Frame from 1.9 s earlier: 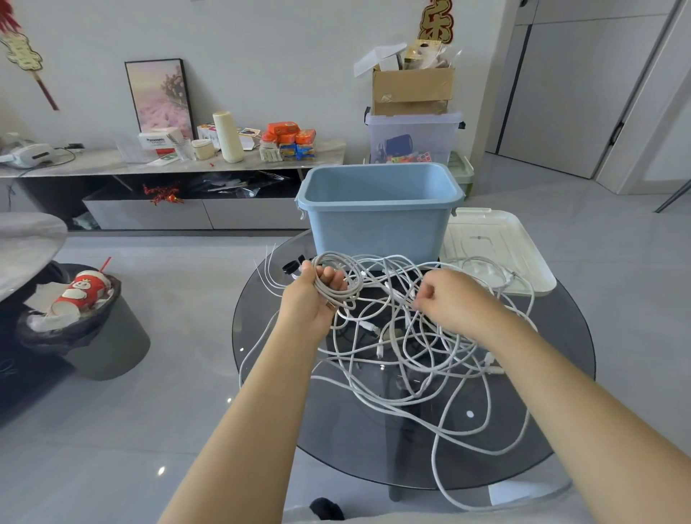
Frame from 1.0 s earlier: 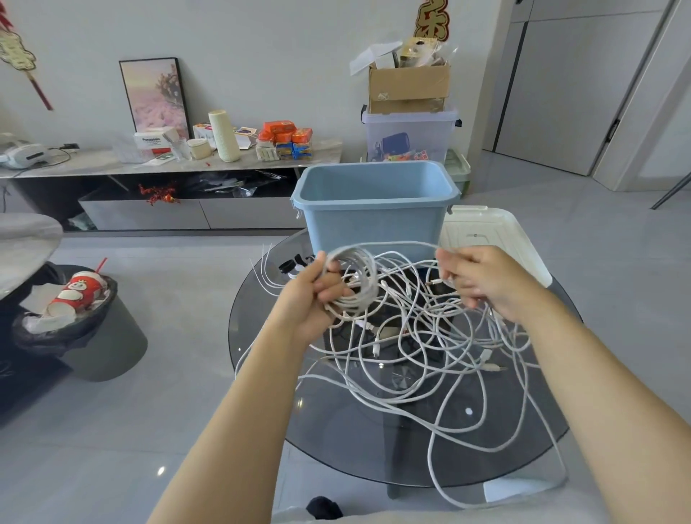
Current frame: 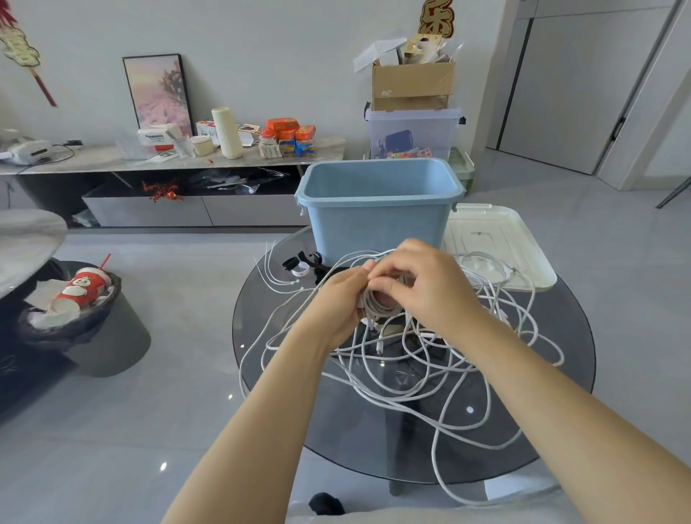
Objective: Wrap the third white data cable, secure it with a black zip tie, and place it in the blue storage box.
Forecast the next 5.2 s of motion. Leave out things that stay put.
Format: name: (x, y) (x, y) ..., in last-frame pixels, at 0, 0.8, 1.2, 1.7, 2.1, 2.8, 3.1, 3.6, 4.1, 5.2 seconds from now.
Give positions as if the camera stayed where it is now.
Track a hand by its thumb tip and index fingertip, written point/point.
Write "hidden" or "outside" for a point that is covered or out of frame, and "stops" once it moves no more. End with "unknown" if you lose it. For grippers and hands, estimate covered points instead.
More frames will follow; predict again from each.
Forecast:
white data cable: (380, 299) (340, 269) (370, 285) (397, 292) (389, 286) (386, 286) (373, 286) (384, 278) (354, 307) (277, 292)
left hand: (374, 266)/(394, 281) (311, 255)/(321, 261) (359, 257)/(369, 283) (387, 266)/(405, 278) (372, 258)/(382, 264) (372, 288)/(379, 281) (361, 291)/(366, 266) (369, 260)/(373, 265) (345, 273)/(347, 298) (253, 277)/(258, 287)
right hand: (368, 280)/(370, 275) (418, 273)/(419, 277) (373, 299)/(375, 303) (384, 261)/(398, 258) (390, 251)/(376, 247) (396, 249)/(389, 266) (385, 251)/(382, 271) (395, 247)/(390, 245) (350, 267)/(346, 276) (295, 264)/(296, 262)

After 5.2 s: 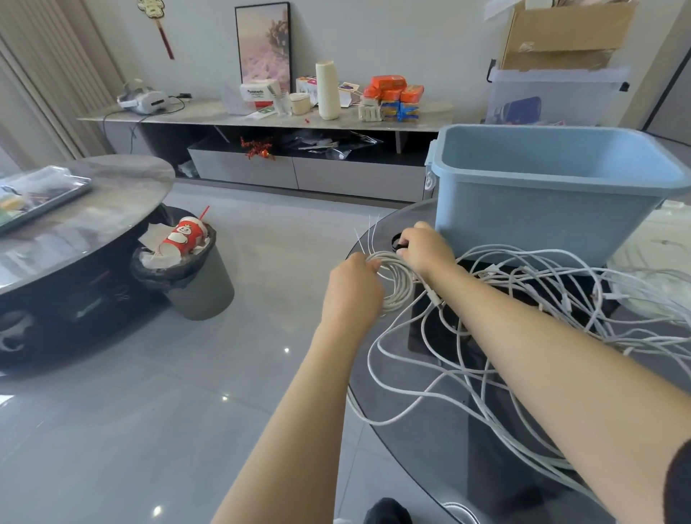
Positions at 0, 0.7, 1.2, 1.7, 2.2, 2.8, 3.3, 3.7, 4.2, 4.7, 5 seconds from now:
white data cable: (393, 282) (495, 316) (586, 345) (590, 355) (603, 379) (610, 385) (610, 381) (630, 356) (639, 342) (627, 332) (602, 318)
black cable tie: (398, 242) (568, 261) (690, 300) (633, 314) (620, 332) (629, 323) (633, 339) (638, 319) (647, 301) (632, 290) (598, 287)
left hand: (368, 259)/(371, 272) (475, 279)/(473, 300) (565, 301)/(561, 326) (583, 309)/(576, 333) (606, 335)/(583, 362) (623, 351)/(595, 364) (620, 348)/(617, 354) (627, 326)/(658, 315) (634, 309)/(653, 276) (617, 300)/(648, 281) (583, 278)/(630, 275)
right hand: (404, 248)/(405, 244) (566, 258)/(563, 261) outside/(684, 287) (644, 321)/(627, 314) (620, 343)/(616, 333) (611, 341)/(639, 330) (631, 311)/(620, 315) (656, 308)/(630, 308) (646, 278)/(639, 286) (663, 263)/(635, 275) (679, 268)/(660, 262)

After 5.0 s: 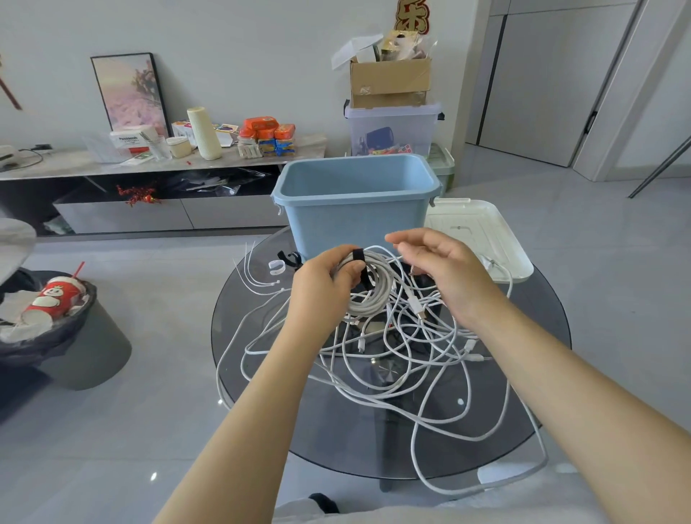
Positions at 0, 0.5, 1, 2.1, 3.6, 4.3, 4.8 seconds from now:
white data cable: (368, 284) (364, 290) (364, 296) (388, 319) (387, 297) (388, 292) (364, 271)
black cable tie: (361, 265) (362, 274) (360, 285) (393, 281) (401, 270) (396, 279) (383, 261)
left hand: (357, 261)/(371, 253) (354, 260)/(369, 254) (351, 270)/(367, 269) (386, 285)/(403, 297) (390, 286)/(394, 253) (384, 287)/(399, 267) (371, 271)/(385, 247)
right hand: (397, 244)/(385, 242) (370, 278)/(366, 261) (368, 298)/(365, 289) (393, 251)/(389, 253) (411, 239)/(407, 251) (391, 256)/(388, 260) (385, 259)/(379, 251)

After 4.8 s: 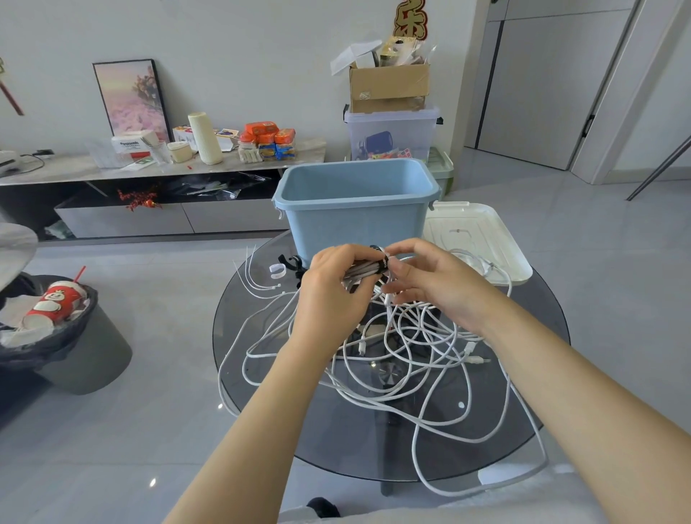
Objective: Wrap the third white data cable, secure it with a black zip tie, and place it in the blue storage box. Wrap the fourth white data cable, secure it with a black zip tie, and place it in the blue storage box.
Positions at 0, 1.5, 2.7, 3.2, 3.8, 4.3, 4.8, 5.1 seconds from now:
black cable tie: (383, 265) (355, 240) hidden hidden hidden hidden hidden hidden
white data cable: hidden hidden hidden hidden (366, 327) (365, 318) (401, 268) (389, 262)
left hand: (372, 274)/(385, 250) (352, 242)/(352, 233) (307, 174)/(311, 179) (332, 253)/(339, 250) (346, 316)/(352, 303) (339, 297)/(345, 282) (376, 294)/(381, 293) (385, 273)/(390, 246)
right hand: (386, 262)/(380, 255) (379, 249)/(366, 247) (351, 177)/(341, 175) (364, 262)/(353, 250) (371, 326)/(370, 320) (370, 316)/(365, 307) (413, 234)/(388, 239) (390, 242)/(385, 267)

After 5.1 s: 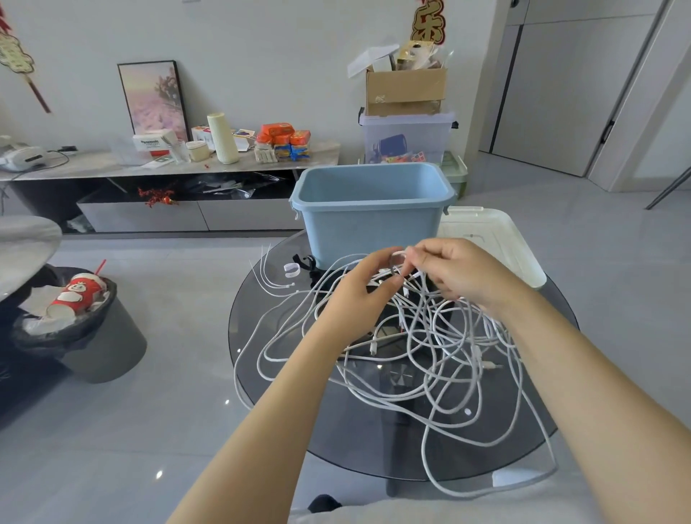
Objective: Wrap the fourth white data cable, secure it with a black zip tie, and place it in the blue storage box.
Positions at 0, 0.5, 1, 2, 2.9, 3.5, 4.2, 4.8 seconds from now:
white data cable: (404, 265) (415, 248) (386, 258) (381, 273) (363, 264) (346, 264) (326, 288) (360, 292)
left hand: (399, 276)/(405, 250) (369, 261)/(379, 265) (365, 259)/(373, 271) (378, 271)/(387, 245) (364, 259)/(375, 232) (320, 246)/(346, 243) (291, 251)/(306, 240) (353, 293)/(371, 304)
right hand: (406, 246)/(401, 269) (468, 228)/(449, 240) (409, 250)/(399, 260) (393, 300)/(386, 299) (380, 336)/(376, 319) (364, 268)/(367, 254) (352, 285)/(355, 306) (379, 273)/(379, 286)

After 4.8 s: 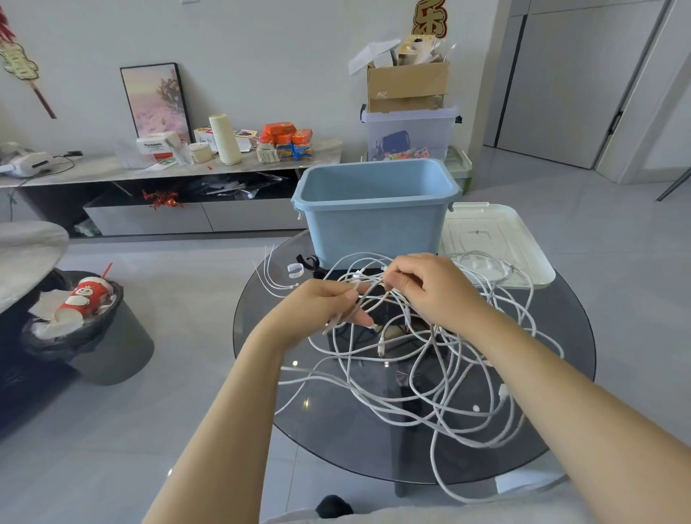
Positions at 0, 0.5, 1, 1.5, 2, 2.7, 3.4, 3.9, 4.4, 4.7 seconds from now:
white data cable: (365, 292) (336, 279) (358, 277) (366, 305) (321, 269) (376, 295) (337, 272) (358, 265) (383, 301) (363, 290)
left hand: (358, 293)/(376, 304) (318, 247)/(332, 235) (363, 277)/(374, 291) (381, 286)/(398, 303) (301, 250)/(302, 246) (374, 289)/(374, 304) (316, 247)/(334, 239) (362, 260)/(360, 267) (385, 286)/(383, 313) (376, 294)/(375, 302)
right hand: (383, 272)/(384, 285) (380, 288)/(380, 330) (369, 297)/(384, 303) (397, 265)/(413, 290) (381, 291)/(377, 314) (383, 292)/(403, 290) (365, 314)/(386, 327) (367, 324)/(401, 328) (391, 307)/(412, 303) (399, 293)/(407, 296)

